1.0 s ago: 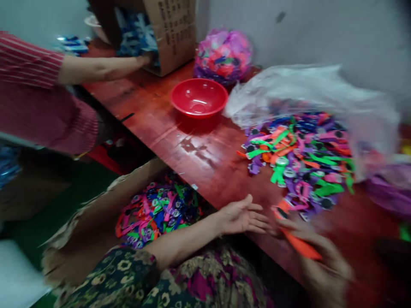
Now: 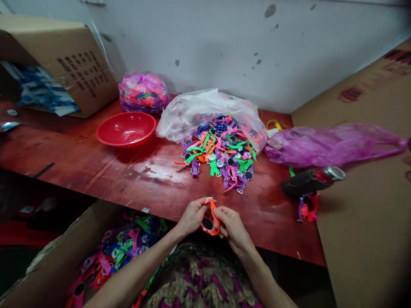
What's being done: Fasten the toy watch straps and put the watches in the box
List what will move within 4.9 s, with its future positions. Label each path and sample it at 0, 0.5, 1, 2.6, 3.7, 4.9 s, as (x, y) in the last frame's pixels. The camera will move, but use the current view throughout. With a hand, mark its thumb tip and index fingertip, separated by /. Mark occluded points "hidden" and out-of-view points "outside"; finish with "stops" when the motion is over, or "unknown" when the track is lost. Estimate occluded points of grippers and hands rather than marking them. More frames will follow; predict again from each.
orange toy watch: (211, 220) (212, 228) (214, 231) hidden hidden hidden
purple toy watch: hidden hidden hidden hidden (185, 143) (175, 158)
green toy watch: hidden hidden hidden hidden (210, 170) (184, 183)
left hand: (209, 203)/(216, 202) (206, 220)/(210, 222) (212, 226)/(211, 227) (206, 192)/(205, 188) (189, 216)/(195, 215) (167, 168)/(165, 152)
right hand: (213, 208)/(214, 217) (211, 211)/(212, 205) (214, 222)/(218, 219) unknown

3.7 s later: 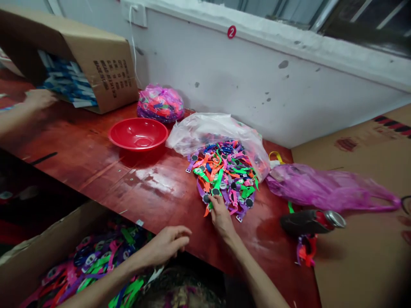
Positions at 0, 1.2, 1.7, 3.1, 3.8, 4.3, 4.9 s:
purple toy watch: (194, 159) (182, 172) (202, 205) (206, 235) (204, 238) (205, 241) (202, 243)
green toy watch: (216, 192) (185, 198) hidden (183, 210) stops
orange toy watch: (207, 198) (210, 195) hidden (221, 208) stops
left hand: (188, 239)/(193, 239) (177, 183)/(177, 166) (190, 215)/(195, 203) (209, 222)/(213, 218) (201, 230)/(214, 221) (199, 236)/(206, 239) (185, 245)/(201, 235)
right hand: (213, 207)/(207, 198) (193, 210)/(191, 200) (213, 215)/(210, 198) (219, 234)/(210, 247) (216, 237)/(212, 252) (214, 232)/(209, 242) (220, 227)/(217, 238)

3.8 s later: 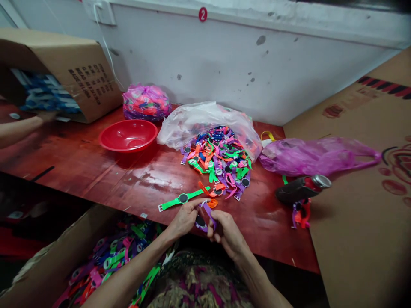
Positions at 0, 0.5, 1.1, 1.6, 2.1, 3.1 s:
translucent white plastic bag: (209, 121) (209, 121) (209, 121) (209, 121) (209, 121) (208, 111)
left hand: (199, 210)/(210, 201) (198, 216)/(205, 218) (187, 226)/(201, 216) unknown
right hand: (211, 212)/(209, 226) (209, 209)/(208, 220) (215, 205)/(215, 216) (204, 172)/(199, 179) (217, 137)/(213, 130) (229, 132)/(228, 136)

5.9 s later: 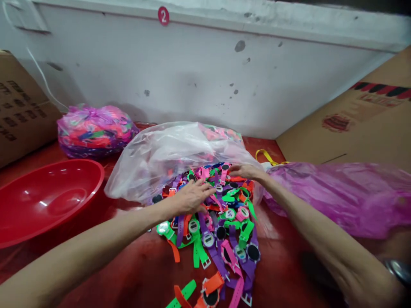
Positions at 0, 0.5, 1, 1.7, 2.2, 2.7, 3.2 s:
translucent white plastic bag: (183, 152) (184, 147) (184, 144) (181, 150) stops
heap of colorful toy watches: (211, 214) (202, 208) (197, 208) (201, 208) (202, 212) (202, 212) hidden
left hand: (205, 208)/(212, 190) (166, 159)/(167, 159) (183, 157)/(177, 152) (205, 181)/(207, 181) (207, 169)/(205, 171) (189, 173)/(196, 177) unknown

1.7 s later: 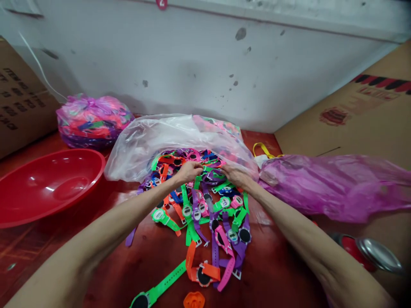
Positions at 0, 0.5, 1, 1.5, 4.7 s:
heap of colorful toy watches: (199, 197) (199, 200) (199, 200) hidden (191, 201)
left hand: (202, 170)/(205, 171) (204, 158)/(202, 161) (187, 162)/(194, 166) unknown
right hand: (221, 172)/(219, 172) (214, 165)/(209, 166) (212, 176)/(213, 178) unknown

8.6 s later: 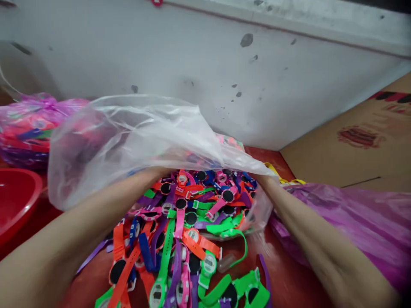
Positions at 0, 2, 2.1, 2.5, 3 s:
translucent white plastic bag: hidden (166, 152) (168, 155) (177, 168) (177, 168)
heap of colorful toy watches: hidden (188, 255) (188, 265) outside outside

